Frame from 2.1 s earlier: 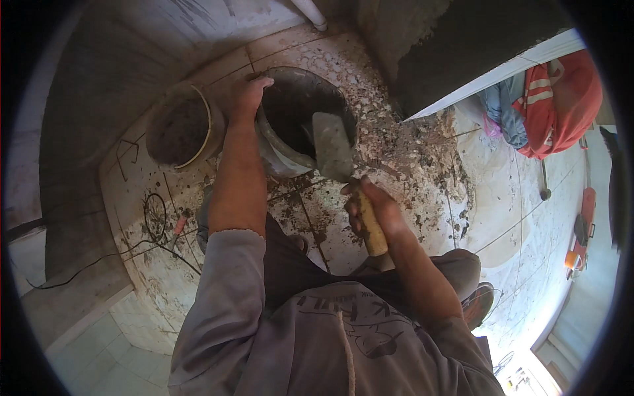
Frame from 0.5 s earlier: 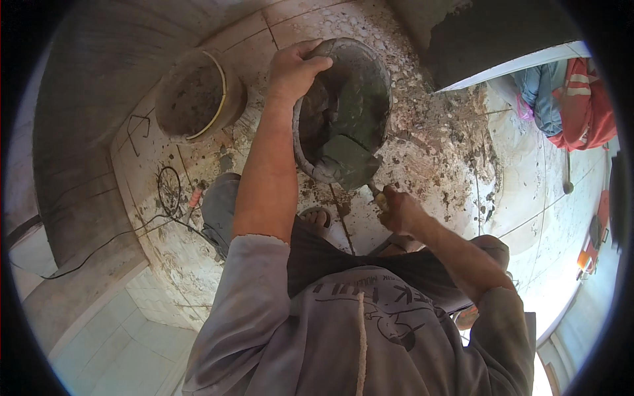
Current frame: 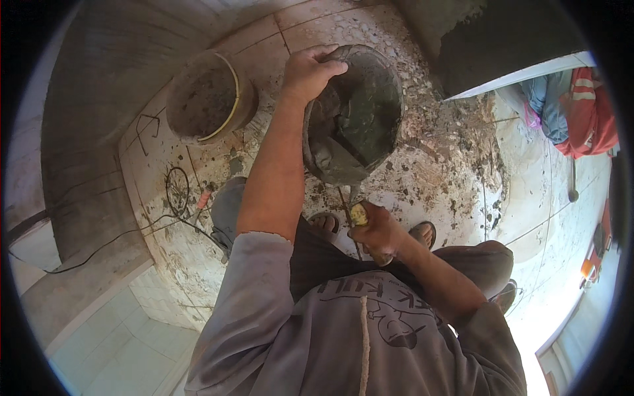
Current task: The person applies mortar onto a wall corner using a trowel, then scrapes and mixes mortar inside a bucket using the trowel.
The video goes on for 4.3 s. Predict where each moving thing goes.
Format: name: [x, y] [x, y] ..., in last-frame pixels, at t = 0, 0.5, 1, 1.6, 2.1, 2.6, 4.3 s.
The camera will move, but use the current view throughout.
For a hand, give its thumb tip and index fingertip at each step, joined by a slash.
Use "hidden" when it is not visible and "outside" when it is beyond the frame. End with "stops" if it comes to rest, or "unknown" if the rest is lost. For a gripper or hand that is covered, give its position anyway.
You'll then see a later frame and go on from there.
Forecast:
trowel with wooden handle: [349, 190] [390, 107] [356, 141] [321, 138] [385, 118] [464, 62] [446, 58]
black mortar bucket: [352, 115] [362, 117] [361, 122] [353, 123] [338, 101] [347, 102] [365, 99]
left hand: [344, 67]/[334, 50] [376, 74]/[372, 58] [365, 79]/[364, 60] [340, 80]/[338, 59] [301, 51]/[290, 47] [316, 53]/[305, 47] [345, 53]/[327, 44]
right hand: [356, 230]/[356, 216] [404, 127]/[407, 114] [384, 157]/[376, 139] [341, 179]/[342, 170] [390, 160]/[386, 150] [446, 76]/[442, 77] [439, 76]/[437, 77]

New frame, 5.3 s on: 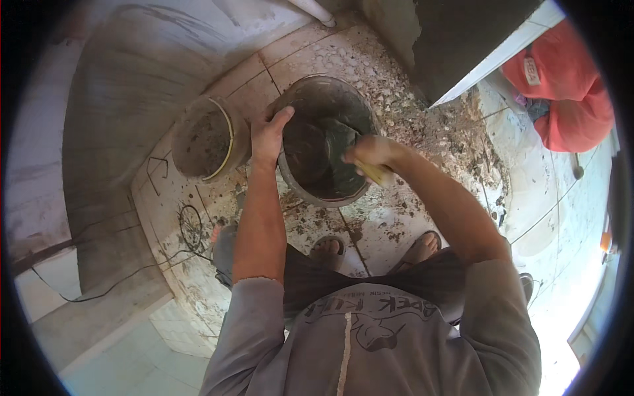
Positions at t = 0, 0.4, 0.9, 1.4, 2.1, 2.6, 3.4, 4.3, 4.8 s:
trowel with wooden handle: [349, 154] [320, 185] [332, 155] [338, 133] [364, 123] [342, 182] [373, 158] [412, 206] [377, 173]
black mortar bucket: [325, 141] [332, 154] [341, 151] [342, 152] [352, 148] [356, 156] [325, 128] [350, 114] [333, 121]
left hand: [292, 107]/[288, 99] [301, 125]/[302, 114] [319, 122]/[318, 111] [325, 119]/[323, 109] [344, 112]/[337, 103] [342, 126]/[339, 113] [278, 96]/[277, 95] [316, 67]/[309, 69] [292, 76]/[290, 78]
right hand: [346, 165]/[353, 166] [335, 207]/[338, 203] [346, 179]/[350, 173] [363, 169]/[361, 159] [381, 162]/[380, 150] [363, 206]/[362, 198] [384, 206]/[380, 182] [416, 252]/[421, 232] [393, 177]/[383, 203]

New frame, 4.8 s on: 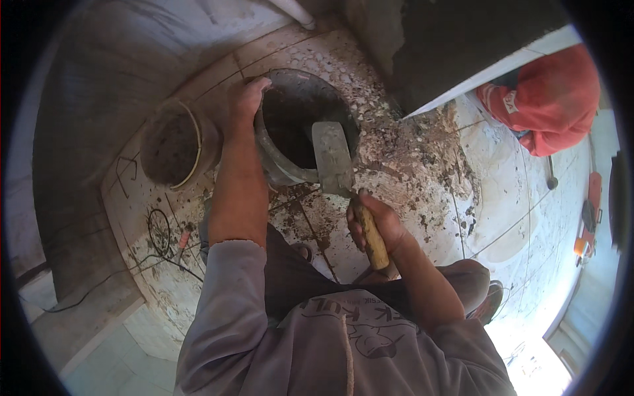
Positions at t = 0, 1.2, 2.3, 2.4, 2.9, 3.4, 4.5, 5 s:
trowel with wooden handle: [347, 188] [349, 162] [322, 213] [323, 214] [319, 211] [404, 106] [403, 114] [310, 174]
black mortar bucket: [305, 129] [312, 152] [310, 158] [313, 159] [313, 152] [311, 143] [306, 149] [309, 157]
left hand: [266, 82]/[264, 82] [300, 106]/[300, 98] [306, 109]/[300, 98] [308, 111]/[302, 100] [301, 105]/[297, 99] [275, 103]/[269, 98] [266, 111]/[259, 104] [280, 119]/[276, 114]
right hand: [363, 193]/[352, 218] [385, 163]/[385, 150] [342, 257]/[346, 255] [340, 260]/[344, 259] [333, 258]/[335, 257] [391, 131]/[386, 135] [395, 149]/[391, 148] [347, 185]/[351, 178]

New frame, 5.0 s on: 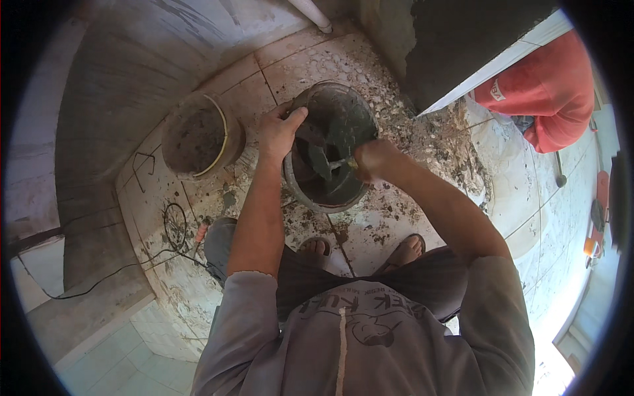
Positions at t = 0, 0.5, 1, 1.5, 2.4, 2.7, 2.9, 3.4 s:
trowel with wooden handle: [330, 164] [356, 124] [338, 187] [460, 15] [384, 184] [419, 185] [471, 205] [508, 243]
black mortar bucket: [330, 147] [337, 150] [334, 149] [330, 133] [341, 155] [399, 176] [444, 191] [515, 224]
left hand: [303, 110]/[299, 107] [330, 111]/[322, 102] [314, 110]/[308, 104] [286, 100]/[277, 100] [308, 139]/[297, 129] [365, 159]/[357, 146] [414, 173]/[405, 157] [505, 203]/[501, 183]
right hand: [365, 175]/[370, 169] [366, 139]/[365, 130] [370, 204]/[368, 196] [466, 13]/[450, 15] [410, 205]/[412, 193] [445, 200]/[448, 183] [500, 213]/[507, 205] [483, 289]/[486, 286]

